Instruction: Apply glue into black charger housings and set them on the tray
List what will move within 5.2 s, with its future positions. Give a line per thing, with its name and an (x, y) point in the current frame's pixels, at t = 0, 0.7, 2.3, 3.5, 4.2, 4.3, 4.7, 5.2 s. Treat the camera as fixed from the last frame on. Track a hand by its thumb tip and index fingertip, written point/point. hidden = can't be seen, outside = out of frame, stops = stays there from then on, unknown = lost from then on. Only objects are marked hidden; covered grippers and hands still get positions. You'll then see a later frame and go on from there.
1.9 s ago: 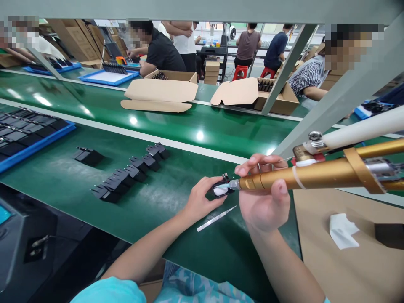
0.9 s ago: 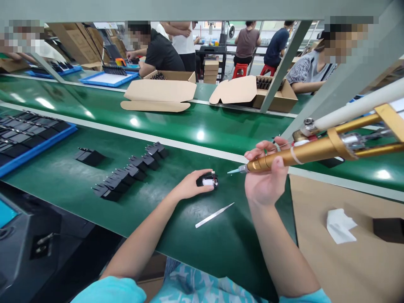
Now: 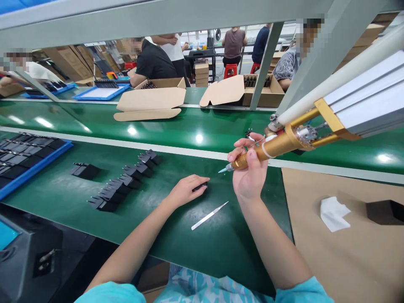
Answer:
gold glue dispenser: (287, 141) (286, 141) (253, 159) (284, 142) (286, 140) (285, 142) (284, 142) (277, 149)
black charger housing: (201, 185) (208, 188) (79, 174) (88, 174) stops
black charger housing: (250, 136) (250, 136) (250, 136) (185, 130) (210, 168) stops
black charger housing: hidden hidden (215, 137) (215, 137) (215, 137) (215, 137) (200, 137) (172, 198)
left hand: (204, 187)/(211, 181) (210, 189)/(211, 179) (97, 175)/(84, 160) (197, 140)/(184, 123) (211, 181)/(217, 157) (214, 166)/(213, 145) (207, 147)/(198, 131) (194, 199)/(206, 175)
right hand: (250, 150)/(252, 138) (251, 147)/(252, 137) (257, 150)/(263, 137) (252, 145)/(253, 135) (251, 145)/(254, 136) (252, 144)/(254, 135) (248, 146)/(251, 137) (240, 155)/(243, 144)

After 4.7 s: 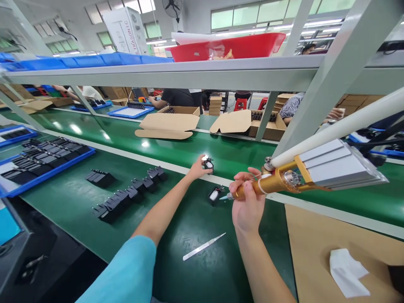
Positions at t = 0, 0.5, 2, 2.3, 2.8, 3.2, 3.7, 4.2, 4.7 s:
gold glue dispenser: (279, 181) (271, 187) (266, 195) (265, 196) (266, 197) (266, 198) (267, 191) stops
black charger housing: (207, 163) (181, 215) (182, 224) (186, 220) (200, 217) (200, 215) (189, 213) stops
left hand: (212, 171)/(205, 155) (192, 224)/(207, 200) (198, 221)/(195, 212) (201, 219)/(197, 209) (213, 220)/(209, 205) (212, 219)/(208, 204) (197, 219)/(197, 204) (196, 211)/(204, 197) (198, 207)/(199, 205)
right hand: (247, 180)/(250, 171) (239, 187)/(242, 177) (237, 202)/(232, 196) (238, 204)/(232, 188) (235, 205)/(230, 193) (235, 205)/(231, 188) (242, 199)/(236, 183) (243, 198)/(237, 182) (241, 196)/(238, 183)

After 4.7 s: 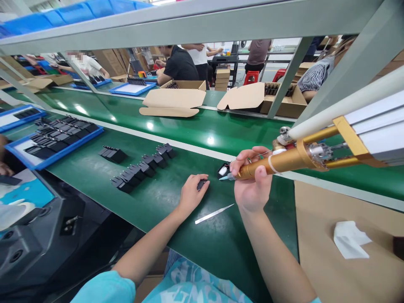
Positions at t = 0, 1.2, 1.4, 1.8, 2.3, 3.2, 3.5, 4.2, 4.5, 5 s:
gold glue dispenser: (294, 158) (310, 146) (309, 145) (305, 148) (304, 149) (295, 157) stops
black charger housing: (224, 171) (230, 167) (228, 170) (220, 180) (224, 186) (213, 181) (212, 182) (219, 182) (223, 183) (219, 182)
black charger housing: (201, 184) (196, 175) stops
left hand: (207, 181)/(207, 179) (232, 174)/(236, 161) (232, 173)/(231, 170) (225, 183)/(226, 181) (229, 197)/(233, 182) (217, 187)/(213, 176) (215, 187)/(210, 176) (222, 187)/(218, 176) (228, 184)/(226, 172) (222, 186)/(216, 174)
right hand: (258, 165)/(254, 152) (282, 151)/(282, 141) (279, 152)/(281, 141) (273, 154)/(274, 143) (272, 154)/(273, 143) (261, 165)/(255, 154) (259, 164)/(255, 161) (259, 169)/(253, 154) (256, 169)/(251, 164) (258, 168)/(253, 154)

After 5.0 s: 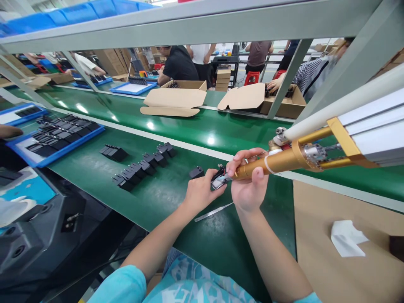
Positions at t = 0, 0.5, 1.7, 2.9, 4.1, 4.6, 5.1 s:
gold glue dispenser: (290, 157) (292, 157) (286, 158) (283, 154) (381, 182) (354, 190) (341, 177)
black charger housing: (218, 180) (209, 189) (210, 188) hidden (203, 179) (201, 180) (203, 183)
left hand: (222, 185)/(216, 173) (213, 195)/(210, 186) (216, 187)/(217, 182) (210, 182)/(210, 166) (199, 172)/(206, 168) (200, 172)/(205, 168) (200, 171)/(207, 173)
right hand: (257, 166)/(252, 153) (256, 166)/(254, 150) (257, 164)/(256, 150) (257, 162)/(257, 149) (290, 196)/(337, 182) (294, 196)/(343, 184) unknown

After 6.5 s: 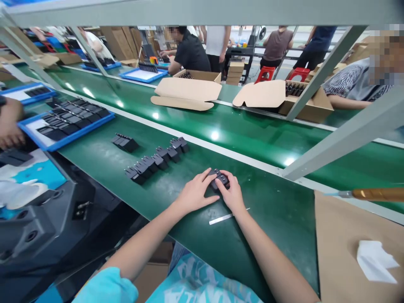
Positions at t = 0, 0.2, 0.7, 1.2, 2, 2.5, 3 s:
black charger housing: (222, 182) (223, 182) (142, 151) (141, 149) (137, 149) stops
black charger housing: (215, 178) (216, 178) (136, 149) (134, 147) (131, 146) stops
left hand: (216, 195)/(217, 176) (221, 190)/(219, 175) (149, 155)/(140, 145) (144, 153)/(138, 144) (139, 153)/(132, 145) stops
right hand: (217, 179)/(219, 172) (217, 180)/(219, 173) (216, 182)/(217, 175) (213, 185)/(216, 177) (212, 187)/(214, 179) unknown

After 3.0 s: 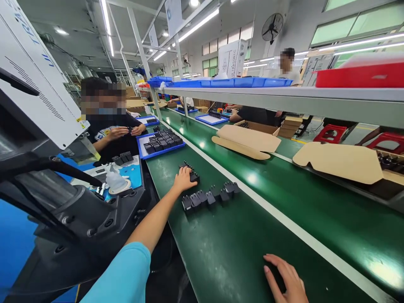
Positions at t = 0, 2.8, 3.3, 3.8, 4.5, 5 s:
black charger housing: (184, 167) (184, 167) (184, 167) (168, 165) (149, 157) (147, 152)
left hand: (195, 183)/(191, 173) (198, 183)/(194, 173) (198, 186)/(195, 178) (170, 158)/(171, 159) (153, 154)/(151, 155) (153, 151)/(150, 151)

